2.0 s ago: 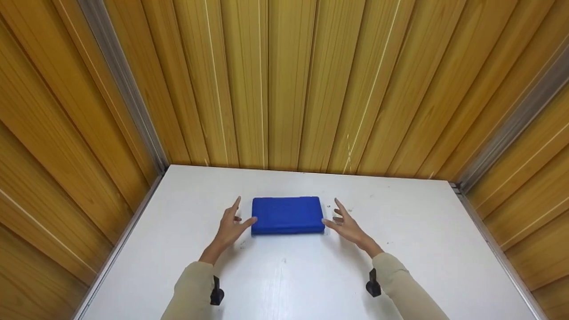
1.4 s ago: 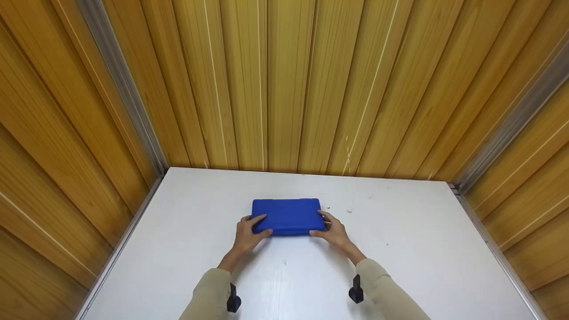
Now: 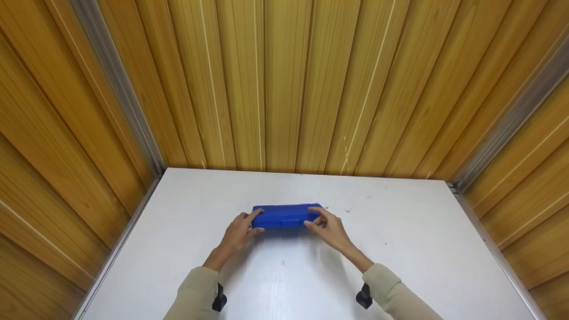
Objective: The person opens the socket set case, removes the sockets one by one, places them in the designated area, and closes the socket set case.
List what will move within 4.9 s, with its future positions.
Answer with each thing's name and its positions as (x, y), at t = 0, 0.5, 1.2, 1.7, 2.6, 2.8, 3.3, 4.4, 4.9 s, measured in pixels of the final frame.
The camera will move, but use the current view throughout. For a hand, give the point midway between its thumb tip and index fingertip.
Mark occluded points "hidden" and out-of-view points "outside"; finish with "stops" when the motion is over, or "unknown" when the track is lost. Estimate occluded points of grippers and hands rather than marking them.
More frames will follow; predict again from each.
blue plastic socket set case: (287, 216) (289, 217) (292, 217) (290, 217) (289, 221) (288, 224) (287, 228) stops
left hand: (268, 222) (267, 222) (271, 225) (269, 228) (263, 229) (259, 232) (259, 240) (259, 229) (261, 222)
right hand: (312, 219) (299, 220) (300, 219) (299, 221) (324, 225) (325, 231) (326, 240) (330, 224) (334, 211)

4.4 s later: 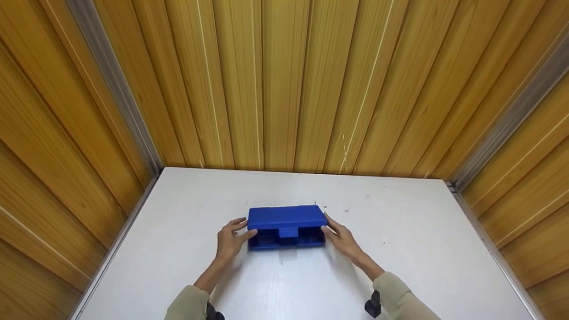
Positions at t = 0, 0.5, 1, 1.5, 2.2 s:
right hand: (328, 223) (332, 210) (333, 209) (329, 206) (323, 223)

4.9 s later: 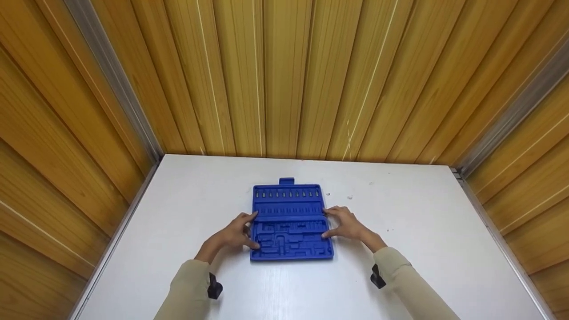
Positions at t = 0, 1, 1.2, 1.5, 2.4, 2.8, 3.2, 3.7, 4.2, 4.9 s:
small metal bit socket: (258, 195) (258, 195) (258, 194) (258, 193) (257, 193) (269, 191) (301, 189) (322, 194) (331, 202) (333, 208)
right hand: (328, 225) (267, 195) (264, 195) (263, 195) (261, 197) (274, 196) (304, 194) (327, 196) (333, 206) (337, 212)

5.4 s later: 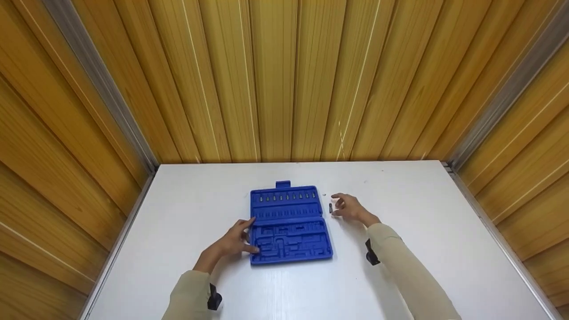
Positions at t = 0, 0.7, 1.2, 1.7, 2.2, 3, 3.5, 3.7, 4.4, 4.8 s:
small metal bit socket: (261, 199) (261, 199) (261, 199) (262, 197) (262, 196) (263, 200) (279, 195) (289, 192) (322, 190) (332, 196)
right hand: (337, 209) (294, 197) (269, 199) (266, 200) (265, 199) (269, 206) (285, 202) (293, 196) (325, 194) (335, 199)

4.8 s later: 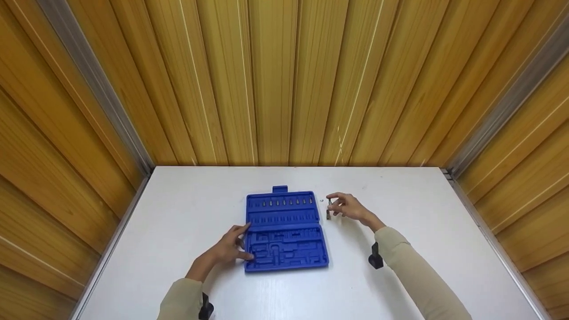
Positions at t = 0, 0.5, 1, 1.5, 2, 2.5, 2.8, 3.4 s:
small metal bit socket: (330, 202) (336, 210) stops
right hand: (332, 205) (340, 213) (338, 218) (340, 217) (320, 201) (274, 203) (269, 201) (268, 203)

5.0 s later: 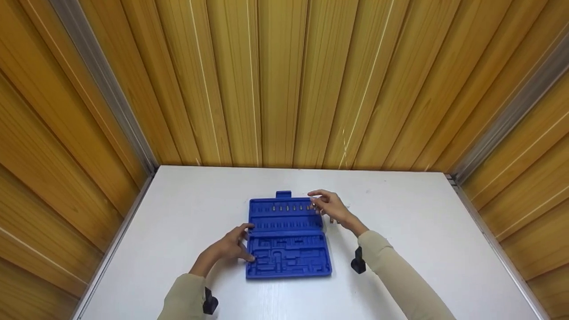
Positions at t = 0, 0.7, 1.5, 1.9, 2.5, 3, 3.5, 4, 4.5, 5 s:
small metal bit socket: (311, 197) (346, 207) (345, 217) stops
right hand: (316, 201) (348, 210) (348, 221) (347, 222) (349, 215) (317, 205) (291, 207) (275, 207) (278, 209) (279, 209)

